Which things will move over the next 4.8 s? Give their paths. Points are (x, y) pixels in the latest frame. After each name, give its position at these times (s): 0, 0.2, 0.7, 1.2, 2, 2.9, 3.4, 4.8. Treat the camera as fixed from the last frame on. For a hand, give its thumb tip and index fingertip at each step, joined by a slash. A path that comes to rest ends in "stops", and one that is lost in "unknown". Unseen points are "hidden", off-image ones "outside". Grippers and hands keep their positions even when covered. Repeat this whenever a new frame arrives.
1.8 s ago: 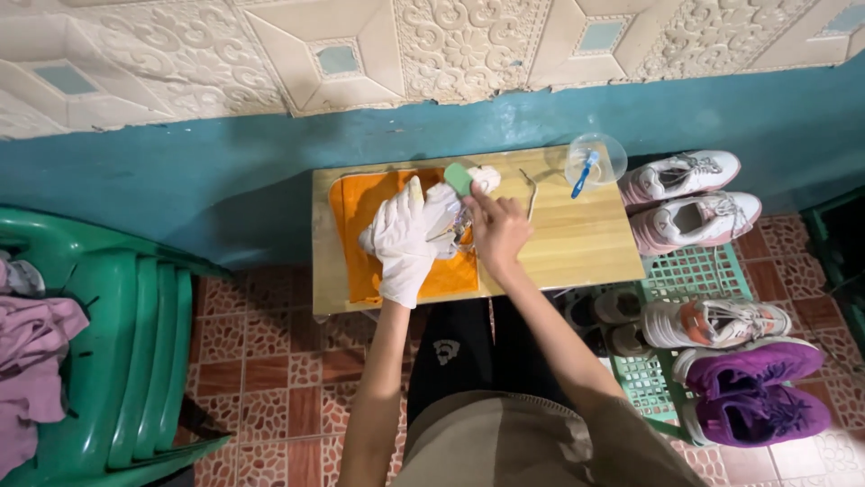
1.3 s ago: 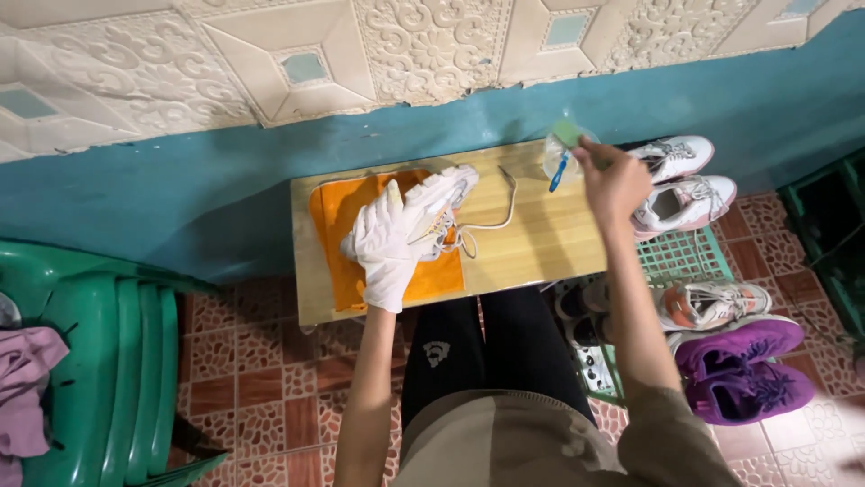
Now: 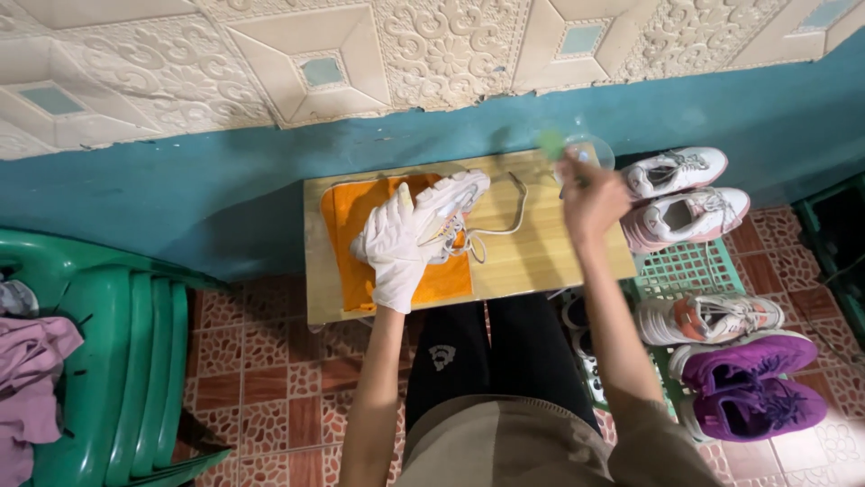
green scrub brush: (557, 149) (480, 186) (449, 198) (447, 190) (465, 175) (437, 205) (435, 205) (450, 213)
left hand: (423, 237)/(400, 188) (423, 242)/(400, 188) (419, 241)/(399, 188) (416, 239)/(397, 190) (431, 246)/(397, 187) (399, 217)/(399, 190) (399, 216)/(396, 191) (423, 243)/(395, 195)
right hand: (561, 166)/(570, 158) (485, 201)/(491, 189) (452, 216)/(459, 206) (449, 206)/(457, 197) (470, 191)/(477, 182) (445, 221)/(448, 212) (447, 220)/(448, 211) (455, 230)/(462, 219)

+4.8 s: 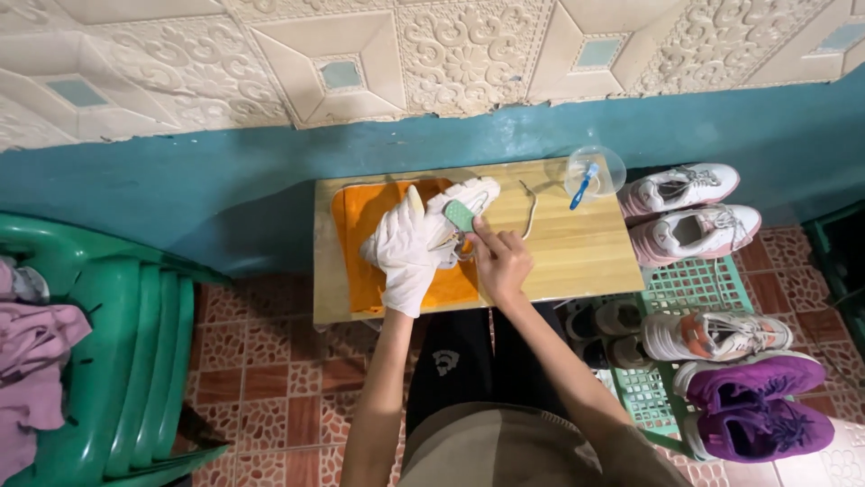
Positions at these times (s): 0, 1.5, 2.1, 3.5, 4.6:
green scrub brush: (464, 219) (458, 221) (479, 208) (489, 187) (497, 186)
left hand: (436, 248)/(411, 199) (444, 242)/(416, 197) (450, 245)/(416, 199) (454, 250)/(416, 192) (447, 232)/(415, 201)
right hand: (468, 237)/(475, 227) (462, 238)/(469, 229) (484, 224)/(490, 214) (491, 206)/(499, 196) (496, 203)/(504, 193)

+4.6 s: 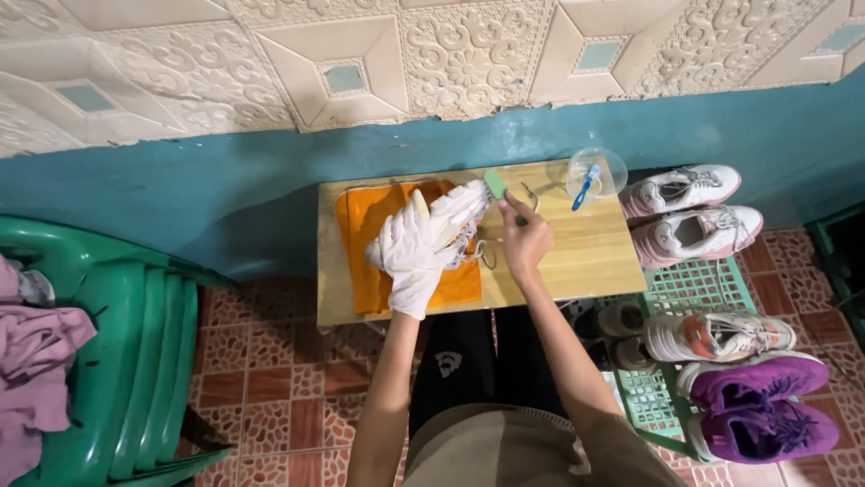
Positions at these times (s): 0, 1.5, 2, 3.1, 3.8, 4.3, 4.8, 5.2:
green scrub brush: (497, 188) (497, 185) (483, 182) (478, 186) (485, 185) (492, 188) (492, 185) (515, 190)
left hand: (448, 234)/(417, 203) (455, 242)/(420, 198) (449, 241)/(418, 198) (439, 229)/(419, 202) (432, 220)/(419, 201) (448, 235)/(419, 201) (444, 233)/(421, 201) (460, 243)/(419, 198)
right hand: (497, 204)/(505, 195) (497, 202)/(506, 192) (482, 199)/(490, 189) (477, 201)/(486, 191) (483, 203)/(494, 193) (492, 205)/(501, 196) (490, 202)/(499, 193) (514, 205)/(522, 196)

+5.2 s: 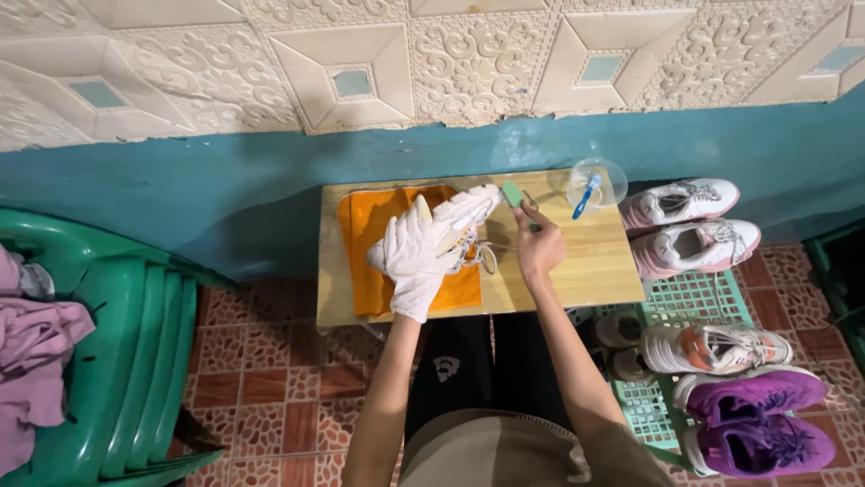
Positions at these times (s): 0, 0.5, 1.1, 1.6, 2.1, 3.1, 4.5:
green scrub brush: (516, 199) (514, 198) (517, 201) (514, 200) (506, 190) (497, 192) (461, 209)
left hand: (461, 249)/(421, 204) (465, 249)/(423, 205) (461, 245)/(423, 205) (444, 243)/(419, 193) (453, 240)/(427, 195) (447, 252)/(423, 197) (434, 256)/(421, 197)
right hand: (514, 213)/(523, 205) (513, 212)/(521, 204) (515, 214)/(524, 207) (513, 215)/(521, 207) (506, 206)/(513, 198) (496, 208)/(503, 200) (471, 213)/(475, 209)

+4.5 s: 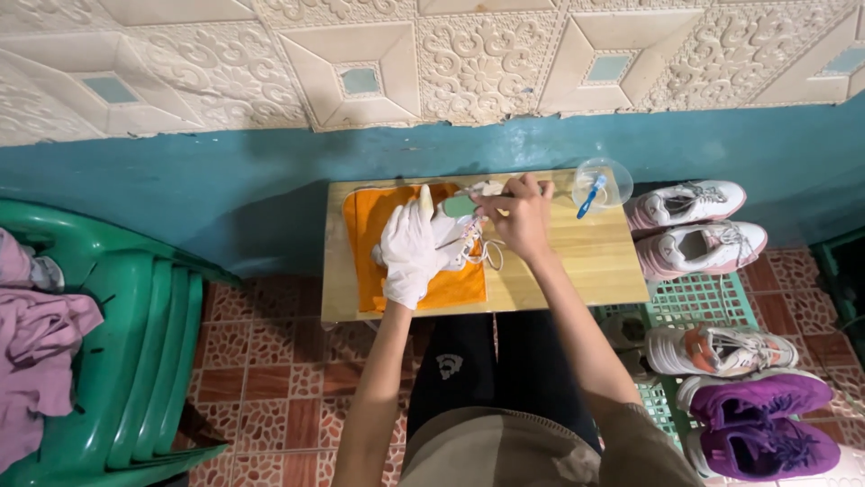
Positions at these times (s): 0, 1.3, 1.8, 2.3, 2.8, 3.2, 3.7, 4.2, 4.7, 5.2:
green scrub brush: (465, 206) (457, 214) (459, 213) (460, 213) (467, 207) (459, 217) (457, 212) (455, 209) (449, 216) (447, 217)
left hand: (438, 253)/(426, 193) (429, 227)/(421, 196) (434, 243)/(422, 191) (446, 256)/(421, 190) (452, 250)/(417, 189) (444, 249)/(422, 190) (436, 252)/(420, 187) (435, 228)/(421, 186) (460, 231)/(416, 185) (452, 232)/(417, 184)
right hand: (476, 210)/(480, 206) (467, 222)/(471, 216) (471, 220)/(474, 213) (473, 219)/(479, 214) (478, 213)/(481, 209) (470, 223)/(476, 219) (469, 221)/(473, 215) (466, 219)/(469, 213) (462, 226)/(464, 219) (458, 225)/(460, 221)

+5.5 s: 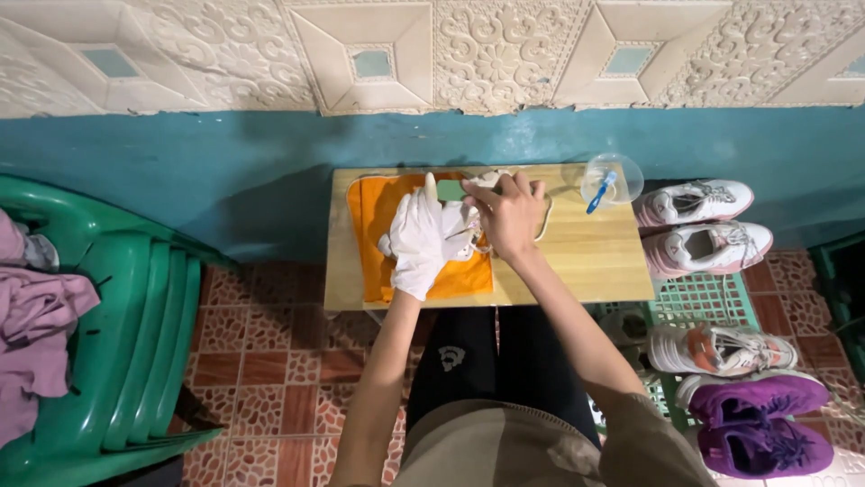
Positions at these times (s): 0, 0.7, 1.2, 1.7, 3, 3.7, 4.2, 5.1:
green scrub brush: (456, 191) (469, 211) (474, 200) (481, 193) (482, 180) (460, 192) (457, 191) (477, 188)
left hand: (435, 193)/(431, 170) (454, 231)/(426, 174) (461, 243)/(430, 175) (474, 235)/(431, 176) (472, 229)/(432, 175) (435, 204)/(431, 177) (436, 203)/(430, 178) (452, 212)/(430, 179)
right hand: (469, 199)/(470, 192) (481, 220)/(484, 212) (485, 212)/(487, 200) (491, 205)/(495, 193) (491, 194)/(495, 181) (472, 205)/(473, 195) (468, 205)/(470, 197) (485, 202)/(492, 189)

